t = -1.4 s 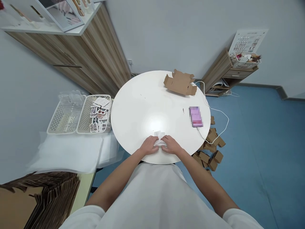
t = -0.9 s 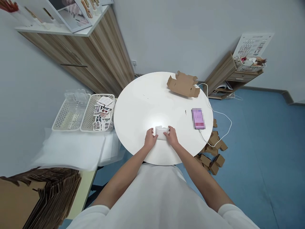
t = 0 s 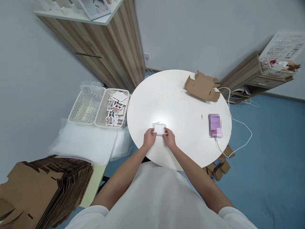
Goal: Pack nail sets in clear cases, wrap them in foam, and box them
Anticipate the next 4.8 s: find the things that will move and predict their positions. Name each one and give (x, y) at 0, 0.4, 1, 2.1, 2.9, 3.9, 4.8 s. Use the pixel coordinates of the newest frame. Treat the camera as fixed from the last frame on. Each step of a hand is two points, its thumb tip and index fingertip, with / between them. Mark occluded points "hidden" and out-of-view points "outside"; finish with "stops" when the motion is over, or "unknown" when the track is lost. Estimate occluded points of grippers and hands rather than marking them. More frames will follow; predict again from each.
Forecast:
white foam-wrapped nail case: (160, 129) (139, 115) (137, 112) stops
brown cardboard mailer box: (29, 194) (29, 194) (29, 194) (30, 196) (5, 205) (140, 134) (174, 132)
left hand: (155, 133)/(154, 129) (137, 122)/(134, 115) (136, 123)/(133, 114) (46, 213)/(44, 209) outside/(17, 221) (120, 157)/(108, 147) (161, 145)/(155, 134)
right hand: (164, 135)/(164, 128) (142, 120)/(142, 117) (140, 120)/(143, 114) (55, 176)/(56, 168) (44, 205)/(49, 197) (171, 143)/(171, 130) (191, 139)/(196, 133)

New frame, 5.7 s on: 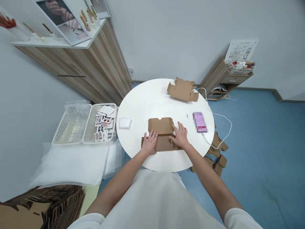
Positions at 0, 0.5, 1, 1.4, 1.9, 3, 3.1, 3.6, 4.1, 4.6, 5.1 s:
left hand: (155, 152)/(159, 134) (147, 150)/(139, 139) (152, 146)/(149, 139) (148, 147)/(148, 143) (156, 155)/(149, 138) (153, 152)/(148, 137) (151, 151)/(145, 138) (153, 153)/(148, 143) (156, 146)/(150, 138) (124, 130)/(117, 127) (124, 129)/(124, 124)
right hand: (171, 138)/(171, 128) (168, 152)/(166, 134) (166, 154)/(164, 136) (166, 159)/(163, 139) (165, 159)/(162, 139) (171, 147)/(172, 141) (171, 147)/(172, 141) (168, 151)/(173, 145) (175, 145)/(179, 139) (135, 134)/(137, 129) (130, 131)/(132, 124)

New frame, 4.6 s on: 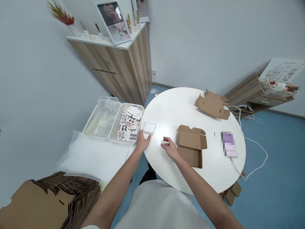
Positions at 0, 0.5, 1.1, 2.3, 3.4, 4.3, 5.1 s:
white foam-wrapped nail case: (149, 128) (152, 132) (193, 153) (192, 158) hidden hidden hidden
brown cardboard mailer box: (191, 146) (191, 146) (191, 146) (192, 147) (194, 158) (191, 161) (196, 153)
left hand: (149, 136)/(143, 130) (149, 134)/(149, 129) (190, 159)/(189, 149) (183, 149)/(178, 141) (179, 149)/(181, 150) (182, 169)/(178, 155) (183, 152)/(182, 147)
right hand: (163, 144)/(164, 138) (156, 138)/(157, 131) (198, 161)/(199, 152) (205, 152)/(204, 147) (210, 163)/(204, 152) (201, 175)/(202, 161) (210, 155)/(206, 157)

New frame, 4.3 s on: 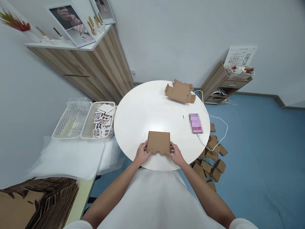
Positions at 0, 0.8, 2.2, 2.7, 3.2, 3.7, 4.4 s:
brown cardboard mailer box: (159, 142) (160, 134) (159, 133) (160, 137) (159, 142) (160, 141) (237, 171)
left hand: (151, 150)/(148, 140) (150, 136)/(150, 132) (149, 133)/(148, 128) (151, 145)/(149, 140) (151, 148)/(148, 141) (152, 147)/(150, 139) (228, 171)/(224, 156)
right hand: (168, 152)/(169, 141) (172, 133)/(170, 136) (170, 134)/(170, 129) (169, 145)/(171, 142) (168, 148)/(170, 141) (168, 149)/(171, 142) (245, 184)/(251, 183)

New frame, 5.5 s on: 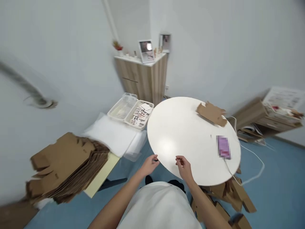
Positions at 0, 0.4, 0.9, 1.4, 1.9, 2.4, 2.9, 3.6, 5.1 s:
card of pink press-on nails: hidden hidden hidden (136, 122) (137, 124) (136, 122) (138, 117) (163, 130) (192, 146)
left hand: (160, 162)/(159, 157) (135, 153)/(134, 151) (130, 134)/(129, 131) (133, 122)/(136, 119) (134, 125)/(137, 120) unknown
right hand: (178, 161)/(177, 159) (145, 148)/(144, 148) (144, 131)/(143, 131) (138, 126)/(137, 122) (137, 127)/(137, 123) (138, 123)/(136, 122) (138, 116)/(138, 115) (165, 136)/(169, 129) (195, 151)/(197, 146)

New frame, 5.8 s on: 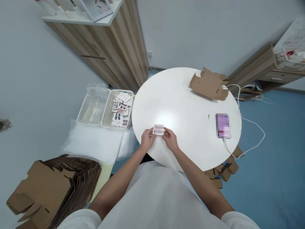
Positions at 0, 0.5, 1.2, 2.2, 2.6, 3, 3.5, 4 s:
card of pink press-on nails: (159, 130) (142, 122) (142, 120) stops
clear plastic nail case: hidden hidden hidden hidden (102, 114) (101, 114) (92, 118) (125, 126)
left hand: (155, 135)/(154, 128) (141, 128)/(139, 121) (139, 127)/(138, 119) (93, 126)/(92, 120) (101, 118)/(99, 112) (99, 117)/(98, 112) (90, 114)/(89, 113) (119, 125)/(123, 120)
right hand: (163, 136)/(164, 128) (147, 127)/(147, 121) (145, 126)/(147, 119) (103, 122)/(101, 118) (104, 115)/(105, 113) (102, 116)/(102, 112) (94, 117)/(91, 113) (128, 125)/(134, 116)

